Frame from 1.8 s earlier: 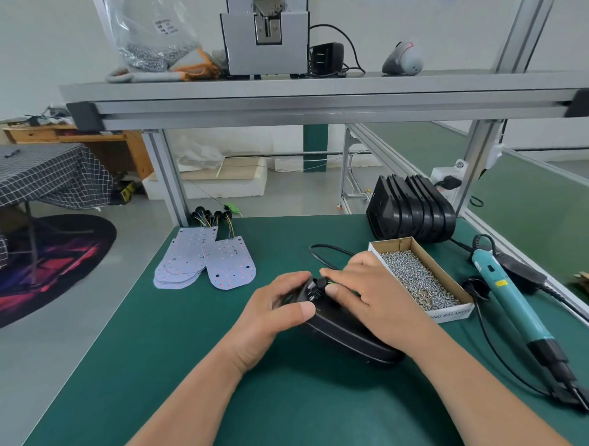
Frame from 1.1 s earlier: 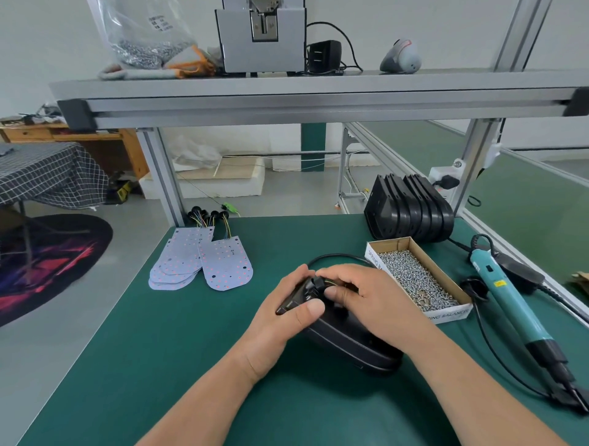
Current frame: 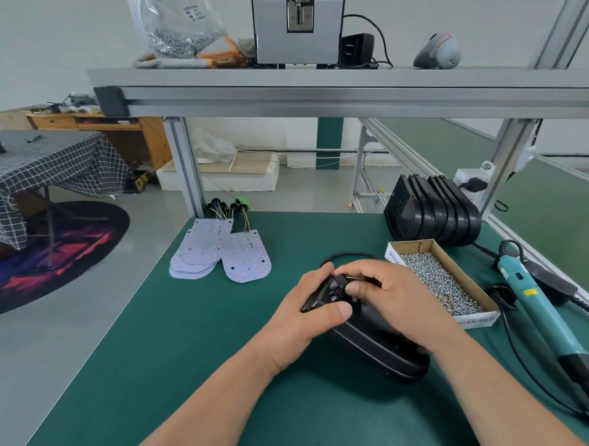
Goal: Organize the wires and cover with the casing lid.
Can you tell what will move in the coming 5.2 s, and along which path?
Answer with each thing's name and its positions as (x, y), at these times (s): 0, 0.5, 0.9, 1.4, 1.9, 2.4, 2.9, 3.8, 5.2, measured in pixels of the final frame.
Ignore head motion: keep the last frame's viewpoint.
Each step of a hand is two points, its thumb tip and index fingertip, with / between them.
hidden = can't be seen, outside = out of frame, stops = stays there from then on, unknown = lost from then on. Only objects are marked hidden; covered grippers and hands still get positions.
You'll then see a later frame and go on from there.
left hand: (347, 316)/(332, 270) (351, 318)/(337, 272) (351, 318)/(338, 273) (349, 318)/(338, 272) (346, 317)/(337, 271) (348, 314)/(338, 273) (354, 316)/(343, 273) (353, 317)/(341, 272) (349, 300)/(346, 285)
right hand: (347, 287)/(333, 275) (348, 282)/(335, 276) (348, 281)/(340, 282) (355, 289)/(341, 276) (353, 291)/(342, 277) (352, 286)/(340, 275) (349, 281)/(335, 278) (351, 293)/(339, 282) (348, 339)/(343, 291)

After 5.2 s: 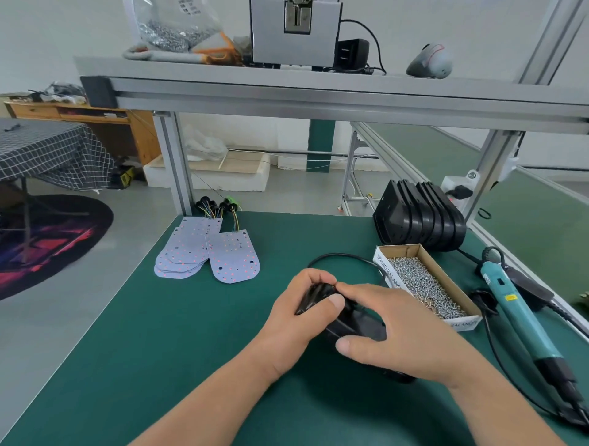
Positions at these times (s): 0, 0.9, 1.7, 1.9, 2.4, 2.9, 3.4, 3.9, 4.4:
black casing with fitted circuit board: (354, 326) (351, 326) (382, 287) (373, 296) (368, 291) (411, 277) outside outside hidden
left hand: (338, 302)/(335, 287) (350, 314)/(331, 273) (344, 328)/(339, 296) (331, 309)/(326, 311) (327, 309)/(332, 304) (323, 315)/(330, 296) (323, 315)/(335, 296) (321, 316)/(336, 298) (326, 305)/(337, 290)
right hand: (336, 341)/(333, 293) (343, 356)/(322, 284) (400, 269)/(392, 265) (385, 274)/(372, 278) (388, 271)/(372, 270) (435, 264)/(426, 244) outside outside unknown

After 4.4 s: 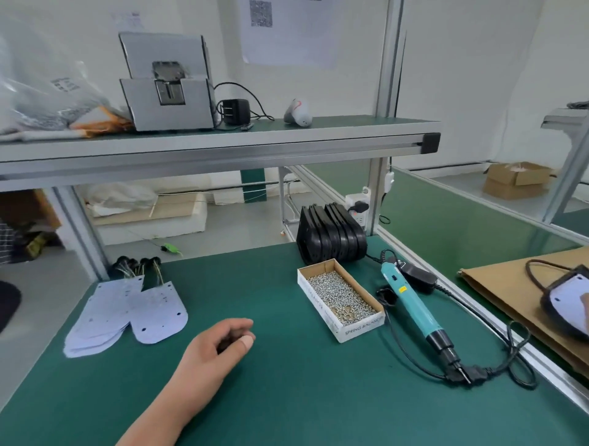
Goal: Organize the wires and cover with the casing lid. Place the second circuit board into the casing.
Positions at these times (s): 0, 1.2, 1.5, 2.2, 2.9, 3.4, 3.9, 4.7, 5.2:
black plastic casing shell: (307, 236) (300, 240) (299, 245) (253, 301) (262, 344) stops
white LED circuit board with cable: (157, 313) (150, 308) (154, 308) (167, 312) (172, 313) (178, 314) (185, 314) (190, 324) (165, 313)
left hand: (249, 341)/(254, 324) (170, 327)/(162, 311) (171, 332)/(174, 336) (168, 337)/(162, 352) (167, 337)/(182, 323) (171, 333)/(184, 321) (176, 314)/(136, 300) (186, 323)/(199, 310) (156, 308)/(176, 296)

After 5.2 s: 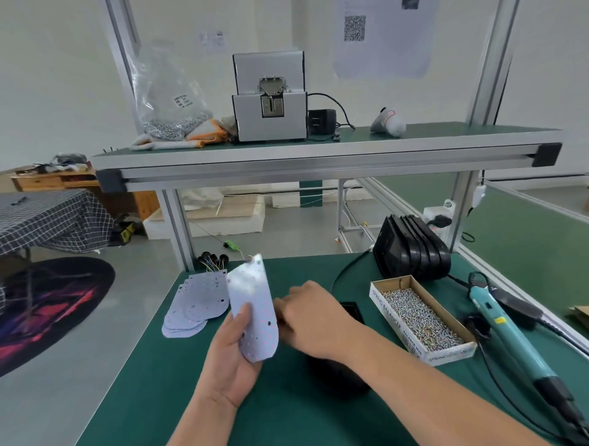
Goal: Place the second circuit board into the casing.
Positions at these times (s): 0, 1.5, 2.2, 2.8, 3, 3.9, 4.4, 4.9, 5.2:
black plastic casing shell: (339, 363) (339, 363) (339, 363) (339, 363) (339, 363) (352, 346) (355, 349) (357, 356) (357, 356)
white LED circuit board with cable: (252, 309) (274, 319) (272, 314) (285, 314) (289, 314) (299, 317) (309, 321) (316, 317) (330, 314)
left hand: (245, 303)/(260, 294) (270, 315)/(289, 311) (268, 311)/(278, 301) (280, 308)/(289, 301) (285, 310)/(296, 302) (297, 309)/(307, 298) (303, 311)/(309, 301) (302, 311)/(310, 306) (305, 307)/(311, 309)
right hand: (272, 321)/(284, 320) (301, 299)/(295, 303) (347, 270)/(344, 275) (338, 299)/(336, 297) (339, 303)/(336, 300) (334, 300)/(341, 303) (359, 293)/(351, 292) (338, 302)/(342, 318) (346, 302)/(341, 311)

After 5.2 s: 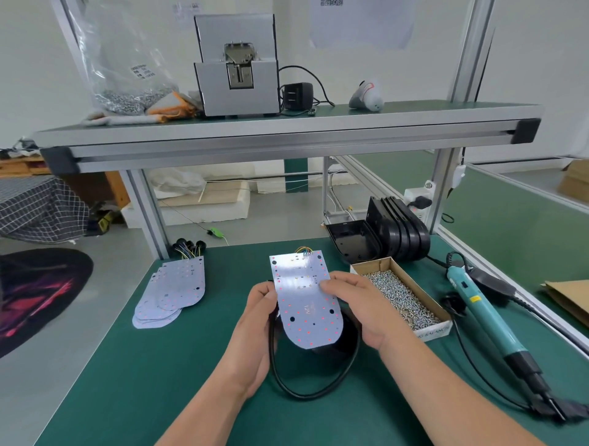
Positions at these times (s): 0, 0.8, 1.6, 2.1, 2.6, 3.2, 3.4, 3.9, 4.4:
black plastic casing shell: (333, 344) (305, 334) (307, 334) (307, 333) (322, 321) (328, 307) (324, 309) (340, 285) (312, 315)
white LED circuit board with cable: (306, 298) (315, 296) (321, 290) (323, 299) (336, 289) (347, 276) (342, 281) (360, 268) (333, 290)
left hand: (279, 292)/(287, 294) (268, 297)/(270, 286) (256, 311)/(255, 325) (248, 321)/(250, 327) (240, 295)/(241, 316) (296, 322)/(290, 286) (294, 318)/(290, 280) (238, 290)/(242, 299) (275, 292)/(261, 279)
right hand: (322, 285)/(318, 295) (326, 279)/(317, 278) (334, 272)/(319, 272) (332, 280)/(320, 286) (345, 272)/(333, 275) (357, 265)/(346, 267) (350, 269)/(337, 271) (364, 263)/(359, 263) (341, 279)/(327, 281)

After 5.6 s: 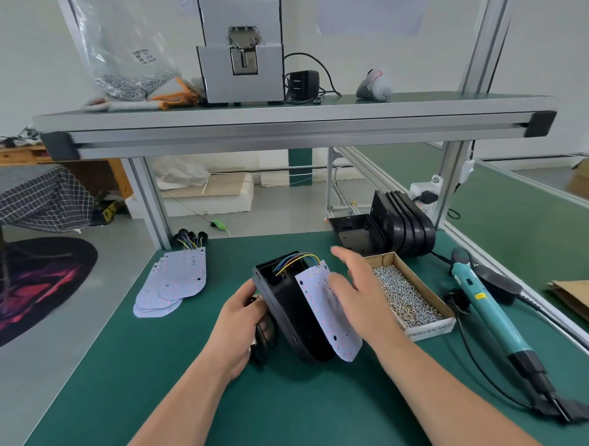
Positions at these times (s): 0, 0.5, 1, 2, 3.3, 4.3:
black plastic casing shell: (294, 308) (284, 308) (289, 309) (286, 305) (288, 303) (275, 297)
white LED circuit board with cable: (329, 311) (342, 353) (341, 353) (340, 352) hidden (318, 317)
left hand: (267, 305)/(279, 289) (263, 298)/(271, 275) (271, 295)/(276, 275) (267, 290)/(267, 266) (261, 289)/(269, 265) (254, 293)/(263, 265)
right hand: (329, 273)/(331, 249) (267, 280)/(283, 275) (273, 280)/(289, 283) (278, 273)/(273, 276) (272, 272)/(268, 269) (311, 260)/(307, 252)

